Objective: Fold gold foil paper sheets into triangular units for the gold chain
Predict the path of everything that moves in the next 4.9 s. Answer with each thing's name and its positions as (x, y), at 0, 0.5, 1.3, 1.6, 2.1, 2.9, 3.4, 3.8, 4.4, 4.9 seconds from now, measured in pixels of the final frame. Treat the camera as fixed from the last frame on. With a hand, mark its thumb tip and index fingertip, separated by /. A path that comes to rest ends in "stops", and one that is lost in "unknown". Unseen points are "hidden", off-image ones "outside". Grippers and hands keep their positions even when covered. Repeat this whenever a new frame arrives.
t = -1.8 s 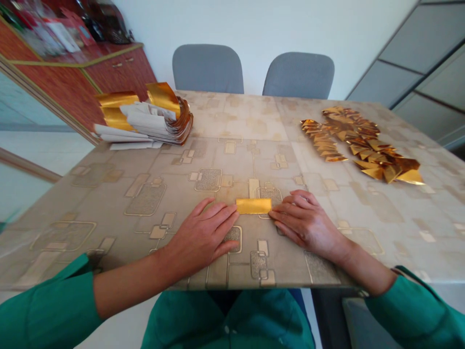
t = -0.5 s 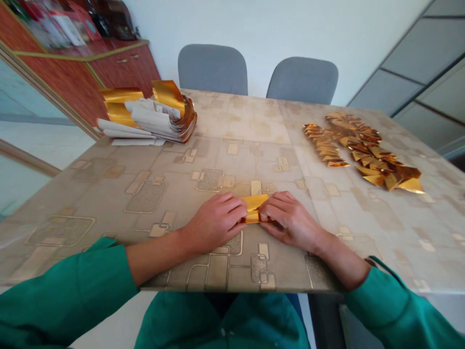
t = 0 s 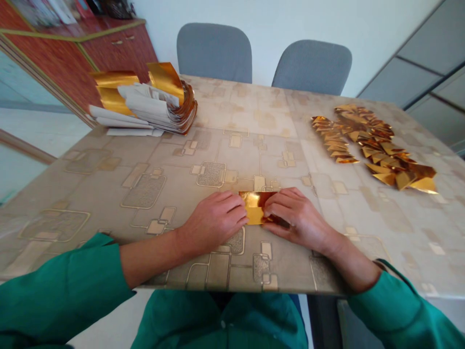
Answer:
left hand: (250, 219)/(243, 219) (249, 212)/(242, 214) (245, 207)/(236, 211) (245, 207)/(235, 210) (252, 217)/(253, 215) (251, 226)/(257, 218) (238, 229)/(242, 221) (249, 226)/(253, 212) (241, 235)/(247, 217) (243, 216)/(247, 206)
right hand: (263, 224)/(267, 220) (263, 210)/(267, 214) (262, 206)/(269, 211) (261, 206)/(269, 211) (261, 206)/(268, 209) (272, 223)/(264, 216) (274, 220)/(269, 218) (267, 222)/(264, 210) (277, 231)/(270, 218) (264, 211)/(269, 208)

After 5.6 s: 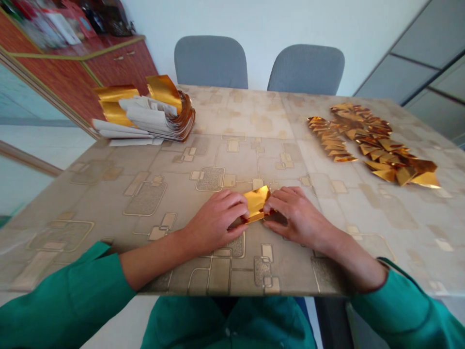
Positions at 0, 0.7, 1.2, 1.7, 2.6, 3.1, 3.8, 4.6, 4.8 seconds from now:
gold foil paper sheet: (255, 204) (263, 213) (260, 208) (261, 204) (261, 209) (266, 211) (256, 205) (249, 205) (252, 205)
left hand: (246, 223)/(246, 221) (248, 221)/(249, 223) (255, 239)/(259, 230) (251, 238)/(251, 229) (253, 245)/(258, 225) (252, 244)/(259, 224) (256, 247)/(260, 227) (240, 207)/(243, 182) (244, 214)/(247, 201)
right hand: (266, 220)/(268, 217) (264, 203)/(261, 191) (264, 200)/(269, 206) (268, 210)/(265, 209) (278, 223)/(265, 218) (295, 217)/(278, 210) (269, 210)/(267, 208) (262, 217)/(249, 202) (262, 216)/(250, 203)

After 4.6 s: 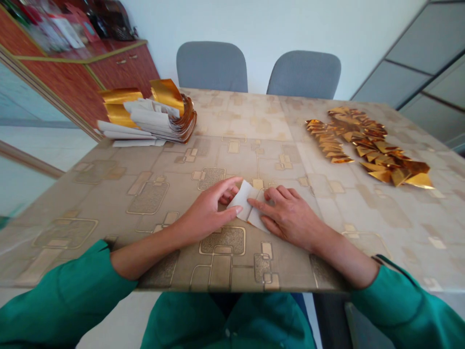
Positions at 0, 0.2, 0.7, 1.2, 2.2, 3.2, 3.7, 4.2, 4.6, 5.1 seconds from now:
gold foil paper sheet: (249, 205) (253, 204) (256, 208) (259, 210) (259, 212) (260, 211) (259, 211) (261, 210) stops
left hand: (240, 206)/(244, 182) (245, 213)/(247, 201) (250, 225)/(255, 213) (249, 227)/(253, 217) (252, 231)/(258, 212) (237, 244)/(253, 219) (233, 253)/(256, 230) (254, 221)/(258, 223) (253, 220)/(251, 221) (260, 223)/(255, 219)
right hand: (262, 216)/(249, 202) (262, 215)/(251, 203) (266, 214)/(262, 210) (270, 208)/(262, 203) (269, 216)/(264, 211) (261, 225)/(266, 211) (262, 224)/(266, 210) (262, 224)/(264, 220) (263, 236)/(264, 225) (266, 226)/(268, 228)

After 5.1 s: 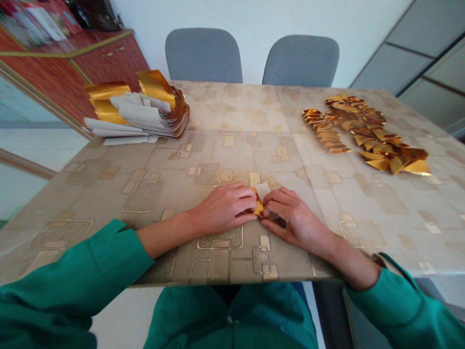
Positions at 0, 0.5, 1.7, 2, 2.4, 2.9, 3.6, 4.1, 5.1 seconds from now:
left hand: (257, 216)/(253, 213) (257, 210)/(252, 211) (254, 212)/(255, 211) (248, 221)/(255, 218) (237, 212)/(245, 209) (257, 213)/(254, 213) (249, 229)/(255, 220) (249, 234)/(259, 222) (246, 232)/(260, 222)
right hand: (263, 219)/(266, 220) (265, 214)/(271, 219) (264, 214)/(262, 212) (265, 215)/(263, 212) (266, 214)/(263, 211) (263, 213)/(265, 211) (268, 219)/(267, 220) (261, 212)/(268, 212) (271, 203)/(269, 190)

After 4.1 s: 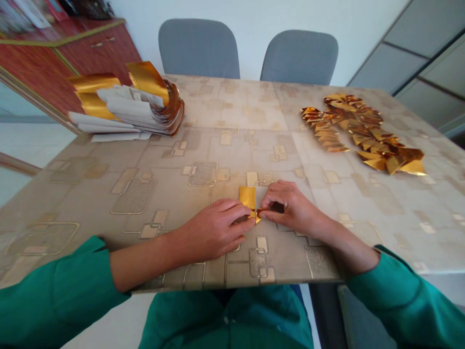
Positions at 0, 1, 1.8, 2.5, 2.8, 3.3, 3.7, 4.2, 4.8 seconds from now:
gold foil paper sheet: (254, 202) (255, 202) (254, 204) (253, 209) (252, 211) (253, 207) stops
left hand: (246, 235)/(256, 223) (243, 233)/(258, 223) (236, 221)/(241, 219) (242, 218)/(243, 216) (240, 216)/(242, 215) (241, 210)/(240, 211) (249, 214)/(241, 214) (241, 214)/(246, 212) (242, 216)/(255, 213)
right hand: (259, 212)/(265, 213) (269, 204)/(267, 190) (263, 217)/(257, 211) (263, 229)/(255, 215) (266, 236)/(257, 216) (265, 226)/(262, 219) (261, 216)/(264, 217) (259, 213)/(264, 216) (262, 209)/(264, 210)

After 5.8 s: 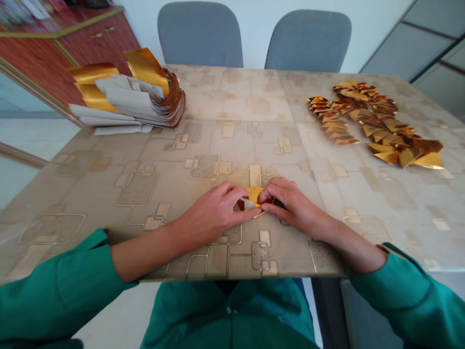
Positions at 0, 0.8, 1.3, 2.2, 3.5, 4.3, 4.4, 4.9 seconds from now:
gold foil paper sheet: (253, 200) (253, 200) (253, 202) (260, 194) (262, 178) (256, 187) (253, 191) (250, 191)
left hand: (239, 212)/(259, 210) (234, 216)/(260, 214) (226, 217)/(255, 217) (256, 209)/(254, 207) (252, 190)/(254, 190) (249, 195)/(244, 197) (246, 208)/(248, 205) (244, 226)/(251, 213)
right hand: (260, 204)/(264, 206) (265, 205)/(265, 207) (267, 204)/(265, 206) (263, 202)/(260, 202) (272, 193)/(259, 191) (265, 201)/(259, 200) (262, 206)/(259, 208) (259, 202)/(258, 200)

